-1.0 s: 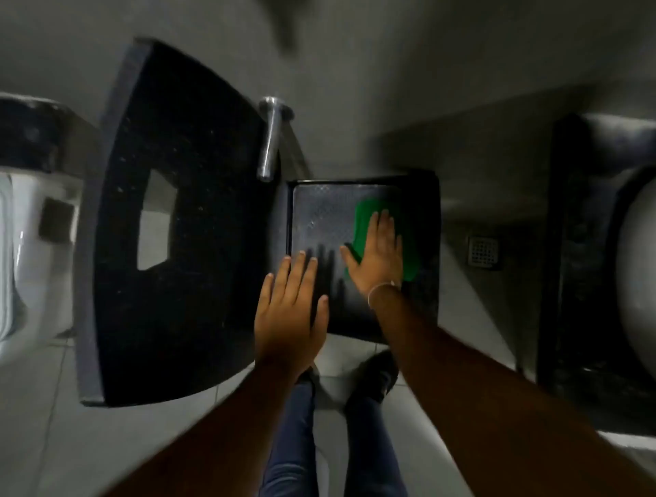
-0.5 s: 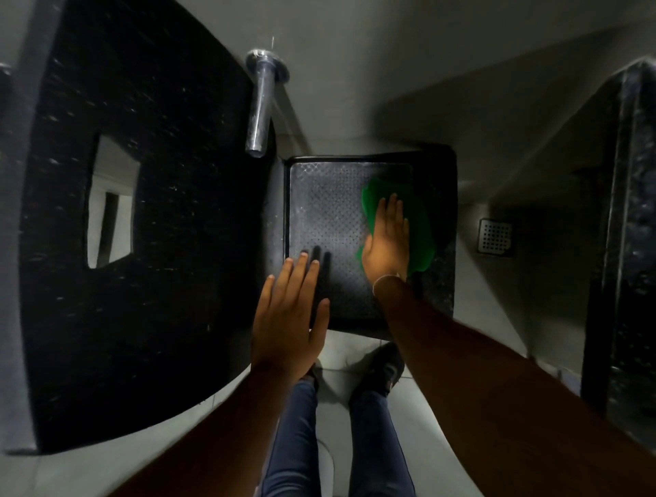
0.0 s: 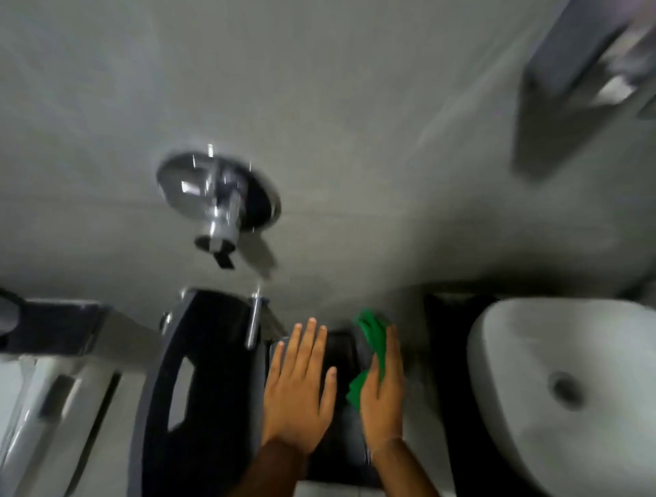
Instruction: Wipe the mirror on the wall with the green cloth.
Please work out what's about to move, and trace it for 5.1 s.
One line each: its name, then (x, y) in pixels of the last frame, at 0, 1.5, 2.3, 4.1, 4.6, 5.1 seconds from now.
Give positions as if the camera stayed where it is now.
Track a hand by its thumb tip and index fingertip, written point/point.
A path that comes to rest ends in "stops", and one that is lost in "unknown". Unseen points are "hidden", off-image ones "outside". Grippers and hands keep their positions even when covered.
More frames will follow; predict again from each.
green cloth: (373, 354) hidden hidden hidden outside outside

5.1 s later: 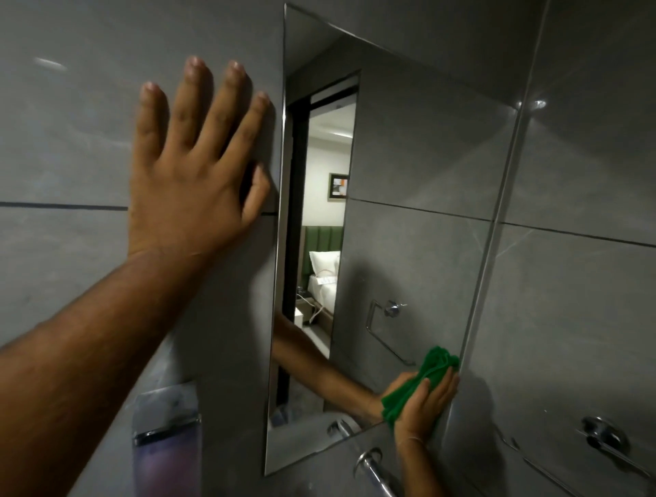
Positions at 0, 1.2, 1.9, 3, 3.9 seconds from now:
green cloth: (418, 383) (487, 167) (480, 132) (315, 100) outside
left hand: (262, 166)/(247, 83) (258, 165)/(247, 82) (257, 167)/(245, 84) (243, 161)/(228, 85) outside
right hand: (429, 379)/(446, 373) (501, 135)/(524, 126) (477, 97)/(503, 69) (279, 94)/(279, 19) outside

